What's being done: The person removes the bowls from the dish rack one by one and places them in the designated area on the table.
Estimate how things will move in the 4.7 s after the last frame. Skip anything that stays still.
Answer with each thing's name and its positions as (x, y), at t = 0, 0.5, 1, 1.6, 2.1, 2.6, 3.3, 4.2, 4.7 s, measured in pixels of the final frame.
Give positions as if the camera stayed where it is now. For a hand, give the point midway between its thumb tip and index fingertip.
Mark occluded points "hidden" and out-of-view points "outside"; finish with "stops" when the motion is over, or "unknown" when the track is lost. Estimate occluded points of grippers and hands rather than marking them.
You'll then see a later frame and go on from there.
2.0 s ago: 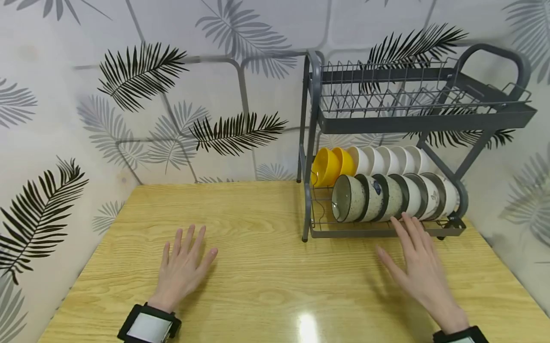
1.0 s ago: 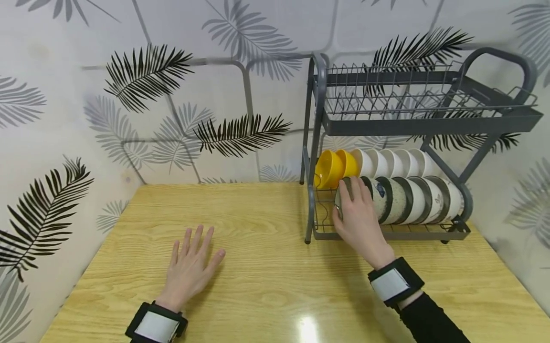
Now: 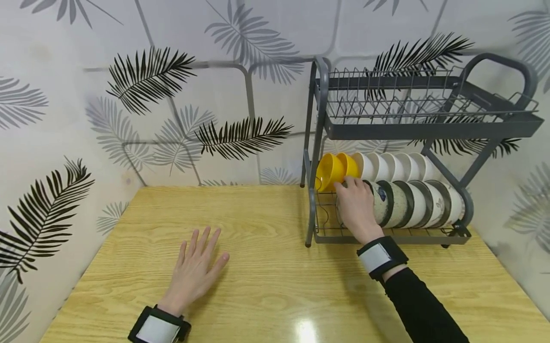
gray-green ceramic bowl with blue fish motif: (351, 204) (351, 203) (350, 205) (343, 207) (342, 223) (330, 241) (313, 255) (299, 248) (252, 236)
right hand: (335, 188) (334, 185) (332, 187) (350, 188) (353, 203) (334, 216) (312, 225) (306, 220) (310, 217)

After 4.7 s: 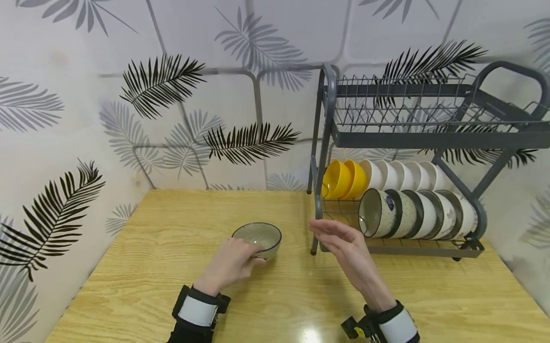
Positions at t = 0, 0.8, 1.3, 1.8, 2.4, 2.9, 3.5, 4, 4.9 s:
gray-green ceramic bowl with blue fish motif: (257, 241) (245, 237) (244, 231) (244, 219) (244, 211) stops
left hand: (267, 254) (259, 254) (260, 245) (261, 231) (261, 221) (261, 222) (267, 221) (281, 227) (277, 226)
right hand: (316, 223) (315, 224) (314, 224) (316, 224) (319, 222) (353, 207) (358, 205) (360, 200) (360, 192)

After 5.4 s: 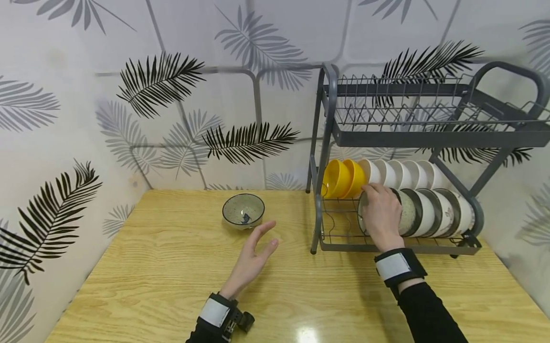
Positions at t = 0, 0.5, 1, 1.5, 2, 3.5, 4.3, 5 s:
gray-green ceramic bowl with blue fish motif: (376, 211) (372, 209) (373, 210) (371, 210) (364, 226) (319, 260) (311, 266) (284, 241)
left hand: (277, 226) (275, 225) (274, 225) (274, 225) (274, 225) (315, 260) (309, 288) (291, 263)
right hand: (361, 191) (356, 191) (359, 191) (369, 193) (377, 206) (318, 234) (313, 237) (326, 216)

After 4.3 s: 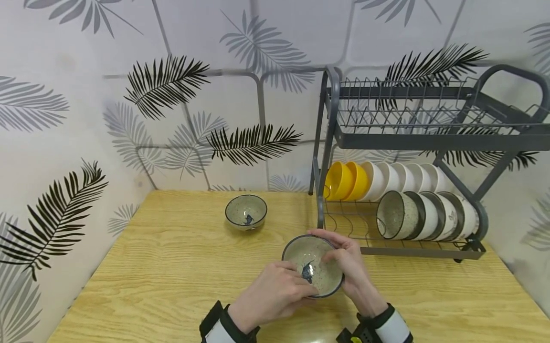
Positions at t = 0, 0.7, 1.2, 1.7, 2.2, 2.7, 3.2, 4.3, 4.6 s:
gray-green ceramic bowl with blue fish motif: (313, 267) (286, 242) (261, 226) (247, 210) (245, 203) stops
left hand: (310, 290) (293, 264) (273, 244) (262, 227) (262, 218) (262, 218) (264, 217) (274, 215) (282, 219)
right hand: (315, 239) (328, 217) (330, 219) (328, 221) (329, 222) (328, 223) (330, 222) (371, 210) (376, 209)

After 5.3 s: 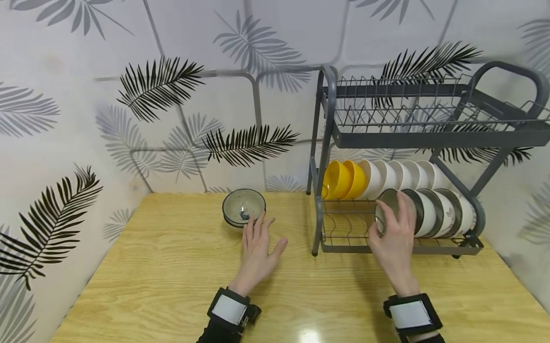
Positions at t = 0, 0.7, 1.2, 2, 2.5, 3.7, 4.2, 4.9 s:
gray-green ceramic bowl with blue fish motif: (394, 212) (394, 213) (394, 213) (394, 213) (387, 212) (383, 220) (377, 231) (350, 243)
left hand: (281, 224) (283, 225) (284, 226) (284, 228) (283, 227) (284, 222) (288, 222) (320, 250)
right hand: (371, 209) (379, 200) (380, 194) (379, 194) (367, 193) (388, 198) (386, 208) (353, 216)

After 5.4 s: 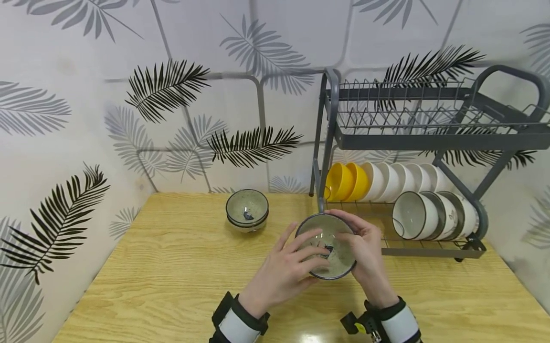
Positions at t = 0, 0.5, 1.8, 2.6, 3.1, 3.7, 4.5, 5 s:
gray-green ceramic bowl with blue fish motif: (327, 247) (318, 253) (295, 238) (251, 209) (243, 200) (248, 202) stops
left hand: (320, 265) (315, 273) (299, 258) (261, 227) (257, 215) (261, 214) (265, 213) (289, 229)
right hand: (330, 218) (320, 224) (320, 215) (323, 215) (325, 214) stops

